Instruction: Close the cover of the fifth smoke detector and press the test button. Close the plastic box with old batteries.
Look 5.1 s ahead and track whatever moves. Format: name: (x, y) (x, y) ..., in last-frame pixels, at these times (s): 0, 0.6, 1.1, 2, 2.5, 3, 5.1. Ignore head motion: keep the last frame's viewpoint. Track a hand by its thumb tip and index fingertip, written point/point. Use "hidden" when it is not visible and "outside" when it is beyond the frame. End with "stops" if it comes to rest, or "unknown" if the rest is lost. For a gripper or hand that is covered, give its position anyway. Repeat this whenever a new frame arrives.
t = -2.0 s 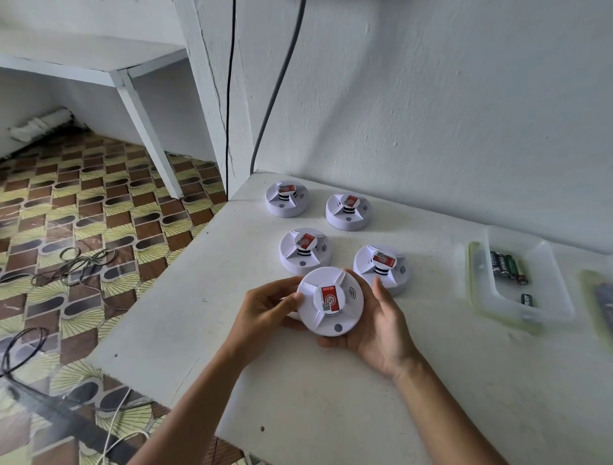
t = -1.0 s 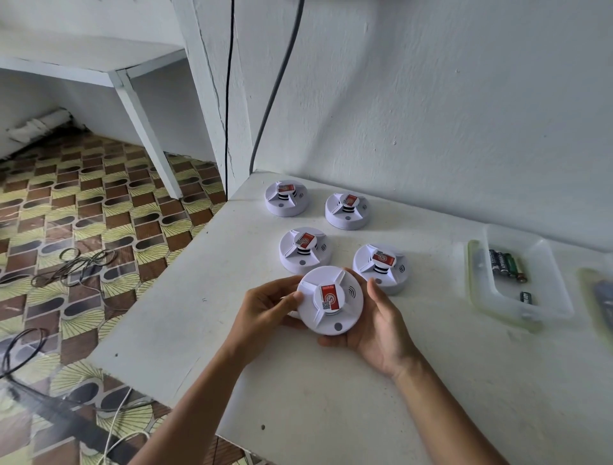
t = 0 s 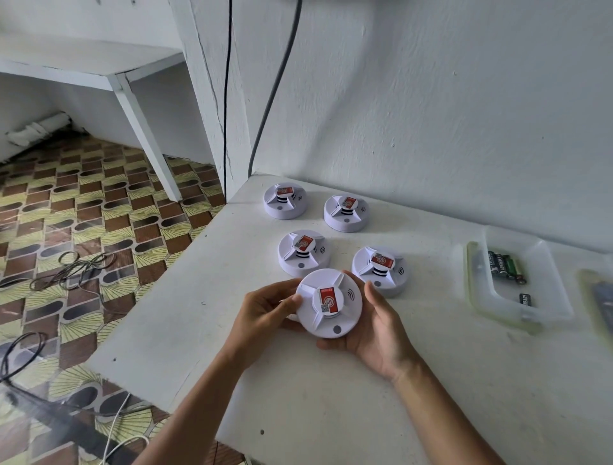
round white smoke detector: (329, 303) (329, 303) (329, 305) (329, 306) (365, 251) (432, 196) outside
clear box with black and green batteries: (520, 276) (520, 276) (520, 276) (520, 276) (520, 276) (520, 276) (549, 273)
clear lid with green rim: (496, 292) (496, 292) (496, 292) (496, 292) (496, 292) (496, 292) (490, 193)
left hand: (299, 296)/(308, 282) (299, 295)/(309, 282) (299, 296)/(309, 283) (300, 296)/(310, 283) (328, 243)/(339, 236) (360, 208)/(363, 202) (451, 158)/(452, 149)
right hand: (359, 282)/(325, 275) (354, 282)/(323, 277) (356, 284)/(326, 275) (352, 285)/(324, 277) (355, 255)/(374, 223) (398, 234)/(417, 208) (549, 261)/(559, 264)

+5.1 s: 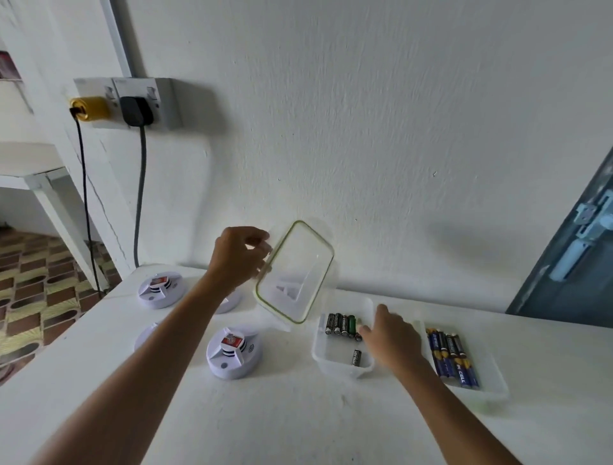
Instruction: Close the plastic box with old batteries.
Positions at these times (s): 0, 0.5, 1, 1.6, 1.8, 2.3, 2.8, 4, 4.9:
clear lid with green rim: (295, 272) (328, 284) (346, 321) (345, 327) (345, 328) (341, 327) (339, 328) (345, 328) (335, 329)
left hand: (261, 247)/(265, 239) (316, 311)/(327, 308) (318, 313)/(307, 310) (320, 320)/(309, 315) (333, 328)/(326, 299) (334, 375)/(336, 334) (314, 357)/(326, 338) (315, 353)/(326, 333) (333, 380)/(343, 313)
right hand: (368, 321)/(378, 321) (358, 274)/(350, 284) (363, 310)/(375, 293) (362, 319)/(373, 320) (350, 328)/(361, 293) (339, 371)/(342, 320) (345, 316)/(359, 300) (359, 315)/(366, 295) (338, 378)/(338, 324)

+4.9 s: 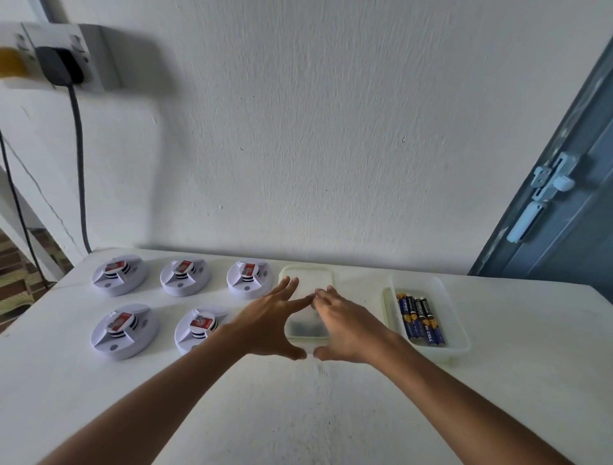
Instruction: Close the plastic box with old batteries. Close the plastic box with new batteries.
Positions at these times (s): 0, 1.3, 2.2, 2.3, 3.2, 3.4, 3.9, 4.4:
clear box with black and green batteries: (307, 314) (314, 322) (305, 317) (305, 313) (326, 307) stops
clear lid with green rim: (307, 302) (314, 311) (304, 305) (304, 299) (326, 297) stops
clear box with blue and yellow batteries: (425, 317) (425, 317) (425, 317) (425, 317) (424, 317) (446, 306) (427, 310) (462, 324)
clear lid with green rim: (417, 327) (417, 327) (417, 327) (417, 327) (417, 327) (423, 326) (397, 267) (451, 265)
left hand: (307, 352)/(315, 286) (307, 350)/(312, 297) (285, 311)/(281, 296) (284, 305)/(279, 290) (388, 317)/(375, 304) (383, 317)/(382, 311) (363, 238)/(368, 237) (422, 287)/(417, 277)
right hand: (312, 350)/(310, 297) (325, 346)/(313, 284) (311, 309)/(327, 301) (310, 304)/(324, 297) (444, 313)/(456, 323) (466, 304)/(478, 314) (444, 311)/(455, 320) (442, 265)/(417, 267)

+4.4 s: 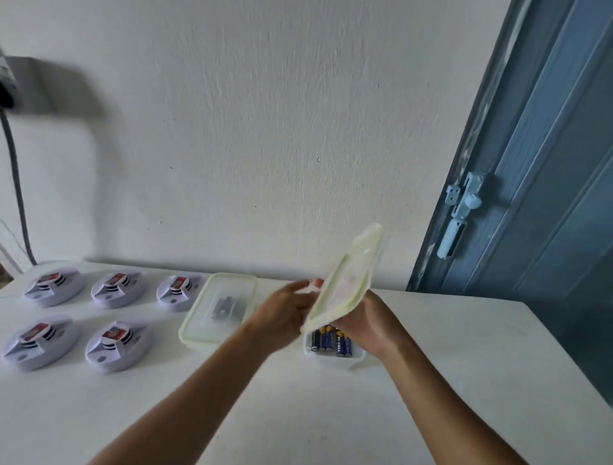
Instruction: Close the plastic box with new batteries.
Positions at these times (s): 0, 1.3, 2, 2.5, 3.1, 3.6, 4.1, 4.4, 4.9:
clear box with blue and yellow batteries: (334, 343) (334, 343) (335, 329) (332, 324) (332, 328) (322, 331) (318, 334) (322, 337) (323, 339)
clear lid with green rim: (345, 279) (334, 318) (333, 319) (331, 314) (331, 319) (320, 320) (318, 322) (322, 324) (324, 328)
left hand: (319, 300)/(321, 290) (309, 308)/(293, 294) (328, 372)/(333, 332) (325, 346)/(312, 302) (312, 357)/(308, 312) (342, 361)/(317, 304) (318, 368)/(317, 306) (311, 368)/(328, 322) (323, 366)/(314, 323)
right hand: (336, 279)/(321, 280) (357, 304)/(366, 284) (329, 355)/(331, 304) (343, 331)/(354, 314) (339, 343)/(353, 319) (362, 307)/(376, 290) (316, 365)/(324, 314) (320, 326)/(325, 304) (325, 336)/(339, 300)

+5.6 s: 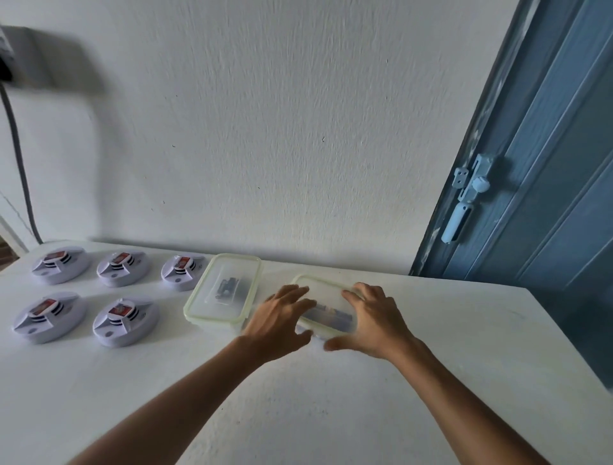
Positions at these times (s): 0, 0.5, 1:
clear box with blue and yellow batteries: (329, 314) (323, 332) (320, 307)
clear lid with green rim: (329, 305) (323, 322) (320, 296)
left hand: (313, 339)/(314, 306) (305, 324)/(292, 306) (306, 300)/(292, 284)
right hand: (322, 339)/(341, 290) (337, 314)/(351, 293) (331, 294)/(346, 272)

